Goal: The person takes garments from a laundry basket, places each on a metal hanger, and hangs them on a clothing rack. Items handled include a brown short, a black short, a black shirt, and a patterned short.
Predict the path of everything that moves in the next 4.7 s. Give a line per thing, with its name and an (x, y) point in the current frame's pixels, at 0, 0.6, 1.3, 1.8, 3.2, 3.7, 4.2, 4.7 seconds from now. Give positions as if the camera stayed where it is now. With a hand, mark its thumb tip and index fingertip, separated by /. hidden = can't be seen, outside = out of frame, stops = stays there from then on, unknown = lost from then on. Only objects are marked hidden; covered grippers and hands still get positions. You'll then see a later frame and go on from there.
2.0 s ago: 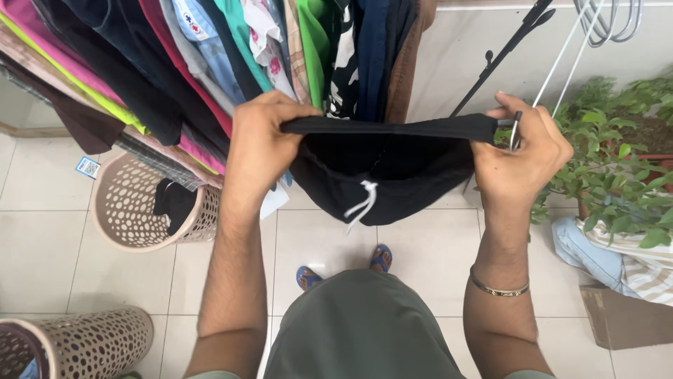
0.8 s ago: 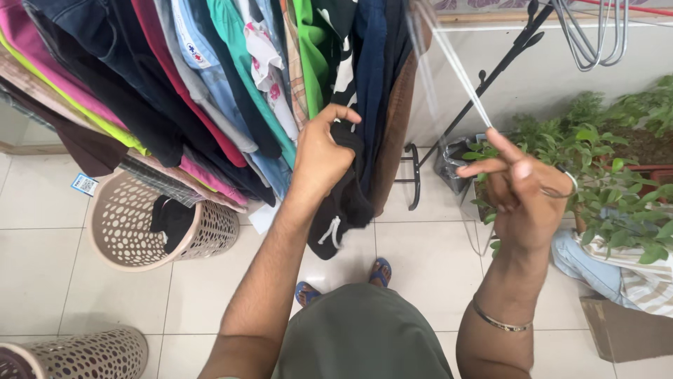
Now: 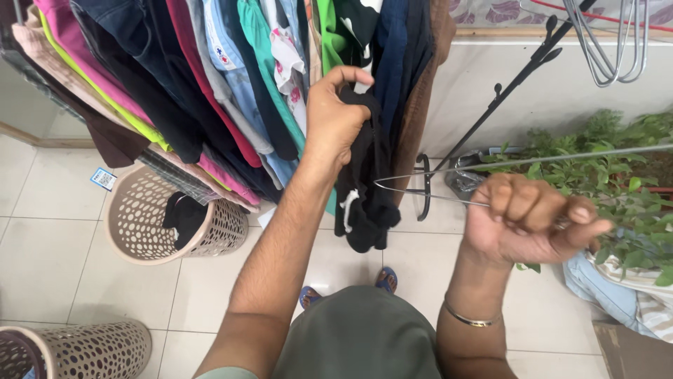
black shorts with white drawstring: (365, 179) (370, 174) (398, 219) (411, 209) (438, 200) (502, 206) (538, 188) (535, 86)
metal wire hanger: (526, 174) (407, 164) (416, 172) (433, 163) (457, 143) (535, 145) (601, 89) outside
left hand: (368, 109)/(368, 81) (346, 95)/(345, 72) (340, 127)/(342, 105) (347, 135)/(340, 127) (383, 120)/(379, 116) (439, 119)/(434, 61) (411, 118)/(396, 57) (423, 124)/(418, 64)
right hand: (600, 220)/(565, 214) (437, 194)/(422, 194) (419, 165)/(419, 179) (440, 149)/(443, 166) (541, 208)/(549, 199) (601, 223)/(594, 219) (665, 167)/(659, 165) (618, 39)/(631, 43)

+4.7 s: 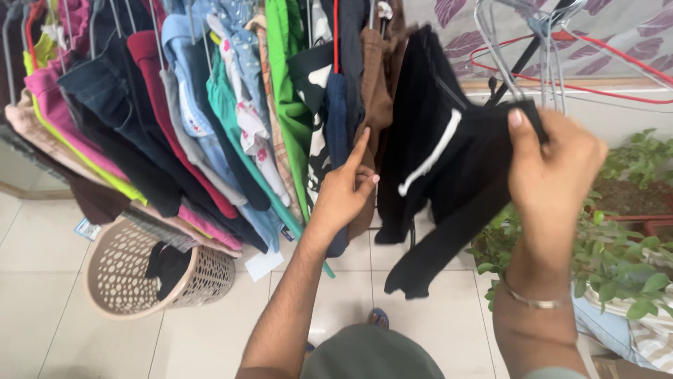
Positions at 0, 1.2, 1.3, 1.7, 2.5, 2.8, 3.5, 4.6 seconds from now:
black shorts with white drawstring: (447, 158) (391, 119) stops
metal wire hanger: (489, 68) (383, 38) (383, 38) (383, 38) (383, 38) (383, 38) (383, 38) hidden
metal wire hanger: hidden hidden hidden (524, 71) (543, 56) (554, 43) (398, 123) (96, 224)
left hand: (375, 180)/(364, 128) (421, 199)/(424, 168) (432, 204)/(437, 178) (477, 196)/(478, 172) (466, 191)/(465, 168) (461, 183)/(461, 162) (410, 207)/(346, 113) (167, 278)/(97, 234)
right hand: (513, 116)/(528, 117) (409, 92)/(435, 76) (449, 93)/(474, 80) (524, 98)/(547, 97) (558, 71)/(565, 73) (556, 74)/(561, 85) (396, 239)/(401, 241) (124, 267)/(135, 238)

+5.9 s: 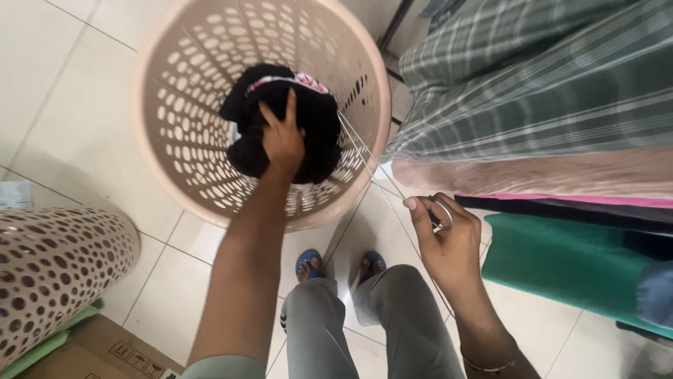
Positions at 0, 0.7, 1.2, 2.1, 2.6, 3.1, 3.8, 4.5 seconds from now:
metal wire hanger: (400, 200) (389, 191) (388, 185) outside hidden hidden (668, 294) hidden
black buttoned shirt with floral trim: (284, 126) (294, 131) (294, 129) (231, 295) hidden hidden hidden hidden
left hand: (308, 137)/(297, 95) (316, 145)/(315, 136) (314, 133)/(309, 121) outside unknown
right hand: (412, 200)/(415, 203) (402, 198)/(404, 201) (402, 192)/(398, 195) outside unknown

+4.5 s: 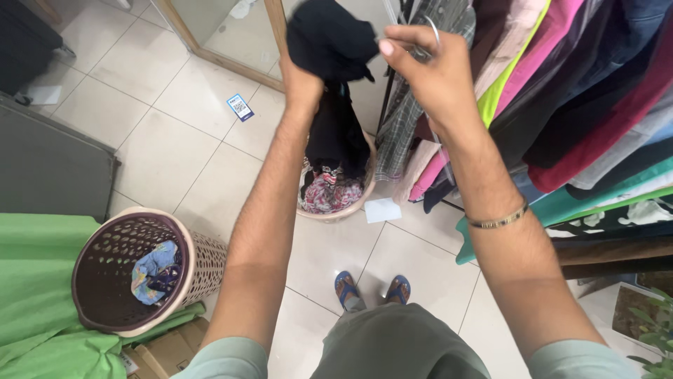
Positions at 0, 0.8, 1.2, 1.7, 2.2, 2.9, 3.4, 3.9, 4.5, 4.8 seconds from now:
metal wire hanger: (426, 63) (505, 105) outside outside outside outside outside outside outside outside
black buttoned shirt with floral trim: (334, 95) (429, 122) (630, 171) outside outside outside outside outside outside outside
left hand: (318, 38)/(310, 21) outside/(454, 5) (652, 23)/outside (661, 119)/outside (540, 221)/(507, 177) (659, 273)/(631, 225) (557, 213)/(561, 204) (663, 161)/(633, 185) outside outside
right hand: (383, 45)/(385, 31) (484, 135)/(497, 113) outside outside outside outside outside outside outside outside

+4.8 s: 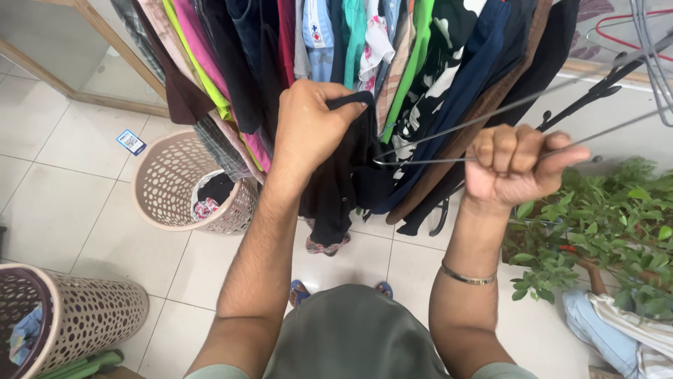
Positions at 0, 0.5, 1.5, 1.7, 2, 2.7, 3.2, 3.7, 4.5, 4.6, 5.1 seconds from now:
metal wire hanger: (510, 132) (410, 131) (450, 190) (453, 190) (461, 175) (480, 176) (523, 160) (542, 167) (582, 174) (600, 178) (639, 155)
black buttoned shirt with floral trim: (342, 174) (361, 182) (385, 200) (399, 200) (411, 204) (436, 219) (466, 211) (489, 219) (534, 221) (550, 229) (598, 238)
left hand: (360, 101)/(357, 92) (356, 96)/(360, 97) (325, 91)/(310, 91) (335, 86)/(330, 81) (397, 104)/(387, 98) (442, 124)/(421, 147) (413, 124)/(405, 121) (471, 146)/(456, 138) (514, 143)/(504, 138) (528, 145)/(527, 124) (518, 130)/(526, 67)
right hand: (586, 155)/(557, 142) (465, 168)/(443, 164) (502, 203)/(488, 205) (487, 200)/(477, 203) (468, 176)/(462, 182) (473, 159)/(474, 167) (533, 148)/(528, 156) (523, 144)/(516, 162) (657, 218)/(653, 216) outside/(663, 235) outside

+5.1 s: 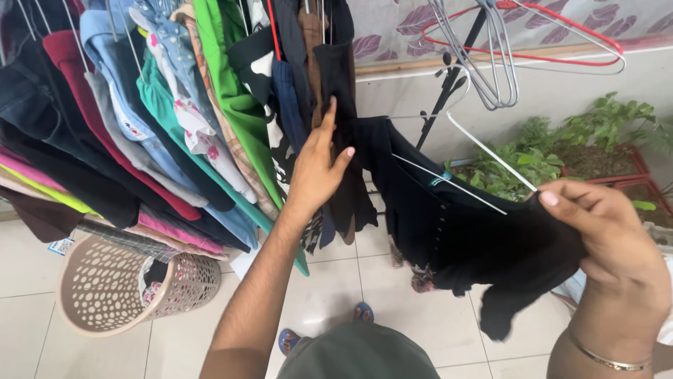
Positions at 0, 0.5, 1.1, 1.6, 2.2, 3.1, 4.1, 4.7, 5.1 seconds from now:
metal wire hanger: (457, 147) (457, 91) outside outside outside outside stops
black buttoned shirt with floral trim: (463, 226) (461, 191) (372, 108) (367, 108) (376, 114) (367, 126) stops
metal wire hanger: hidden hidden hidden hidden hidden hidden (475, 21) (471, 16) (490, 6)
left hand: (355, 153)/(333, 98) (357, 159)/(333, 103) (375, 159)/(342, 103) (376, 159)/(341, 105) (372, 159)/(337, 108) (370, 168)/(344, 116) (444, 175)/(436, 140) (457, 170)/(449, 138) (456, 176)/(445, 143)
right hand: (559, 199)/(546, 204) (525, 136)/(520, 142) (367, 15)/(368, 24) (358, 38)/(365, 41) (374, 21)/(381, 29) (336, 83)/(361, 50) (490, 80)/(507, 73) (487, 59)/(506, 57) (516, 23)/(532, 30)

